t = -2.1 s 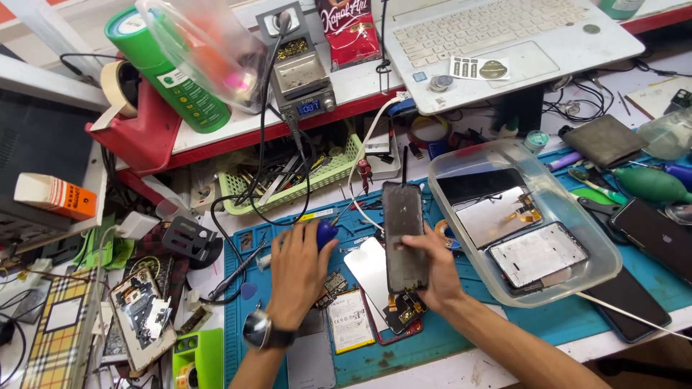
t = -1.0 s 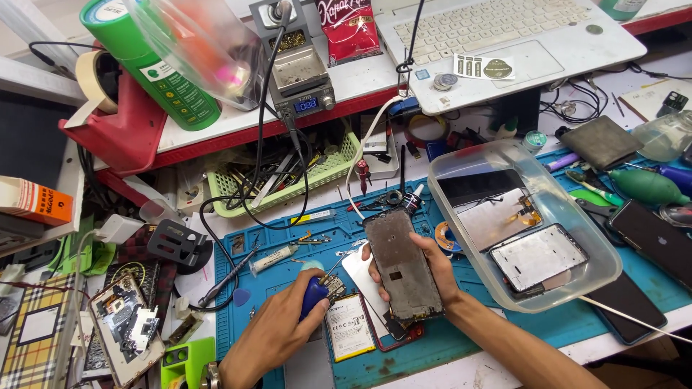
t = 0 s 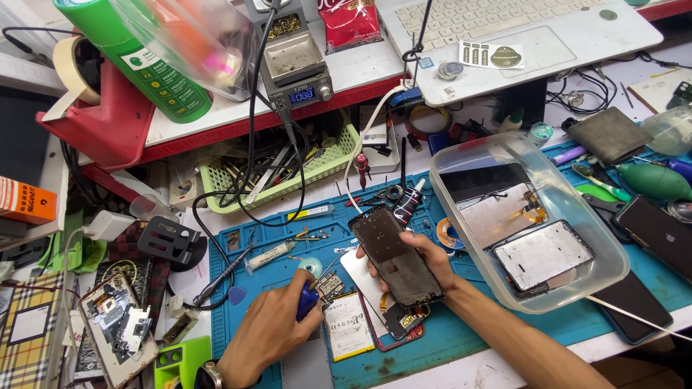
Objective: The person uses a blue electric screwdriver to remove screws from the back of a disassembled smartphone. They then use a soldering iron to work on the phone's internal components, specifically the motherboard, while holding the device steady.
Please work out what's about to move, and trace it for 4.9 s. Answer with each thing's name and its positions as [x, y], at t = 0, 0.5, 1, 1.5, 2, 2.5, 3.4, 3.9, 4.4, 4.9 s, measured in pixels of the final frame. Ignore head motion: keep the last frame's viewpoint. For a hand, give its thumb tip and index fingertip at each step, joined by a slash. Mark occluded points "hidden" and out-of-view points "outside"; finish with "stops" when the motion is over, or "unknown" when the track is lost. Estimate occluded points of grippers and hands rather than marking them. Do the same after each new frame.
right hand: [401, 235]/[362, 236] [400, 236]/[361, 239] [398, 239]/[364, 233] [391, 251]/[366, 246] [382, 259]/[360, 242] [380, 263]/[357, 244] [381, 256]/[357, 248] [384, 246]/[355, 245] [385, 242]/[357, 247] [388, 238]/[356, 241]

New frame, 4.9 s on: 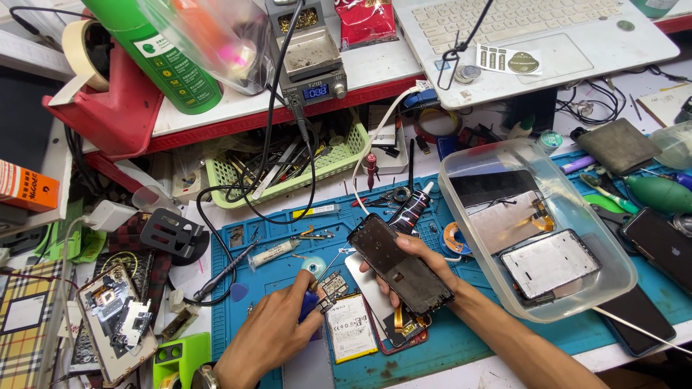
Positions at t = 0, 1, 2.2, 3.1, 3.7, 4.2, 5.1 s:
blue electric screwdriver: [308, 305] [310, 297] [309, 302] [309, 300] [310, 302] [310, 301] [308, 325]
left hand: [319, 311]/[314, 296] [325, 297]/[319, 262] [324, 307]/[320, 283] [325, 303]/[318, 273] [325, 303]/[320, 269] [323, 299]/[328, 276] [324, 344]/[343, 278]
right hand: [398, 241]/[365, 242] [412, 227]/[366, 240] [410, 243]/[369, 252] [401, 246]/[367, 248] [396, 259]/[367, 245] [409, 233]/[363, 247] [413, 231]/[368, 250]

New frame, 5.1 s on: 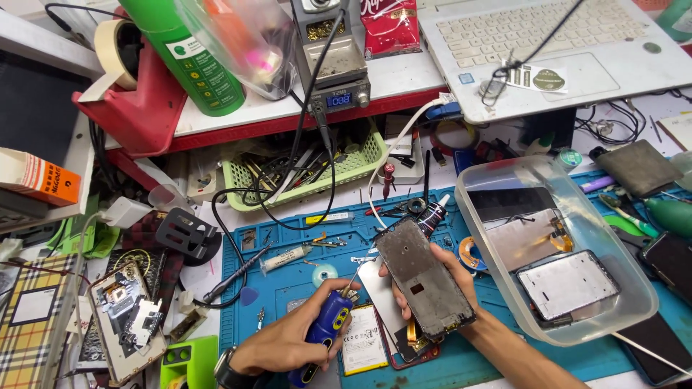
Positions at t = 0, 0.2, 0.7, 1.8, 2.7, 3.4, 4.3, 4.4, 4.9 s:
dark smartphone frame: [423, 278] [423, 278] [420, 286] [419, 283] [425, 288] [428, 289] [400, 287] [401, 290] [397, 274]
blue electric screwdriver: [322, 334] [308, 324] [313, 315] [315, 311] [307, 322] [308, 328] [303, 326] [312, 329] [322, 340]
left hand: [338, 354]/[358, 288] [339, 310]/[351, 284] [333, 304]/[347, 298] [335, 308]/[345, 302] [328, 328]/[334, 310] [330, 337]/[339, 314] [327, 302]/[338, 284] [335, 297]/[348, 283] [343, 297]/[352, 291]
right hand: [432, 244]/[384, 261] [430, 245]/[384, 251] [425, 250]/[376, 262] [426, 246]/[380, 263] [425, 253]/[387, 284] [429, 253]/[393, 287] [409, 255]/[389, 258] [407, 259]/[382, 258] [406, 260]/[405, 236]

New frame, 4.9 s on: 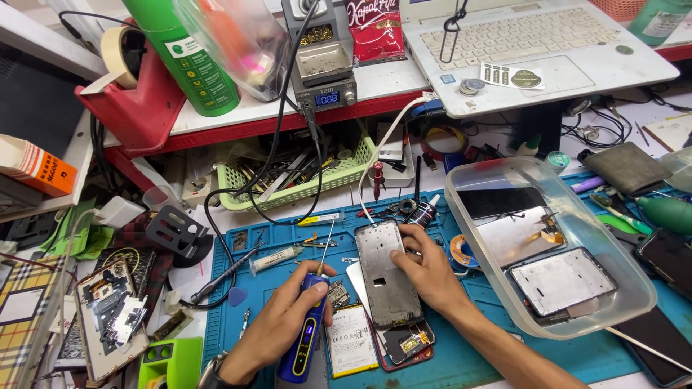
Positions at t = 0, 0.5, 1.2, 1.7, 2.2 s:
dark smartphone frame: [387, 273] [374, 286] [376, 280] stops
blue electric screwdriver: [304, 327] [312, 333] [331, 331] [348, 343] outside
left hand: [326, 282]/[337, 280] [328, 286]/[336, 281] [323, 287]/[338, 272] [323, 325]/[317, 272] outside
right hand: [393, 252]/[393, 230] [384, 265]/[383, 243] [342, 346]/[347, 327] [349, 360]/[333, 320] outside

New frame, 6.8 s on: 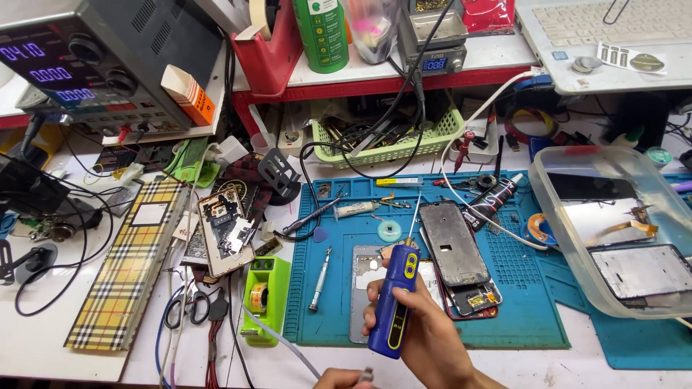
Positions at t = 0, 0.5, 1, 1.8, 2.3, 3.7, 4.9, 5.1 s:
dark smartphone frame: [453, 243] [453, 243] [453, 243] [453, 243] [453, 243] [459, 238] [475, 263] [483, 263]
blue electric screwdriver: [395, 300] [398, 307] [408, 317] [392, 343] [378, 357] [398, 256] stops
right hand: [396, 288]/[383, 259] [394, 301]/[394, 267] [404, 310]/[406, 276] [385, 352]/[379, 312] [374, 353]/[357, 334] [485, 228]/[487, 233] [495, 215]/[445, 218] [501, 213]/[445, 220]

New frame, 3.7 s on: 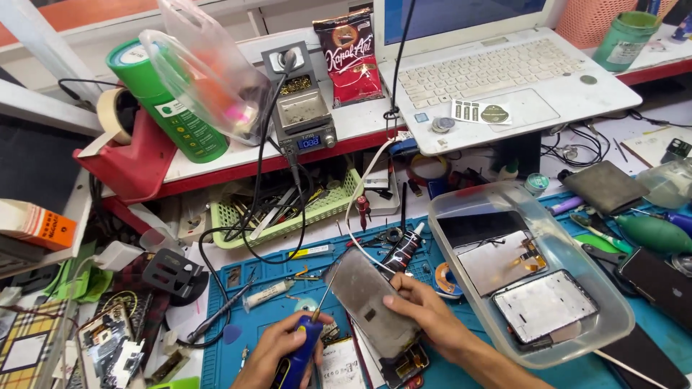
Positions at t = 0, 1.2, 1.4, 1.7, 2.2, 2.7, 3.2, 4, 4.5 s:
dark smartphone frame: [371, 305] [389, 330] [397, 327] [406, 330] [414, 332] [416, 334] stops
left hand: [308, 325]/[333, 321] [304, 344]/[326, 340] [312, 351]/[327, 342] [317, 354]/[327, 343] [310, 360]/[318, 335] stops
right hand: [383, 299]/[390, 301] [390, 284]/[347, 294] [397, 278]/[347, 295] [402, 278]/[346, 292] [400, 289]/[357, 315] [392, 286]/[363, 333] [390, 289]/[358, 333] [390, 296]/[342, 327] [388, 294]/[341, 323]

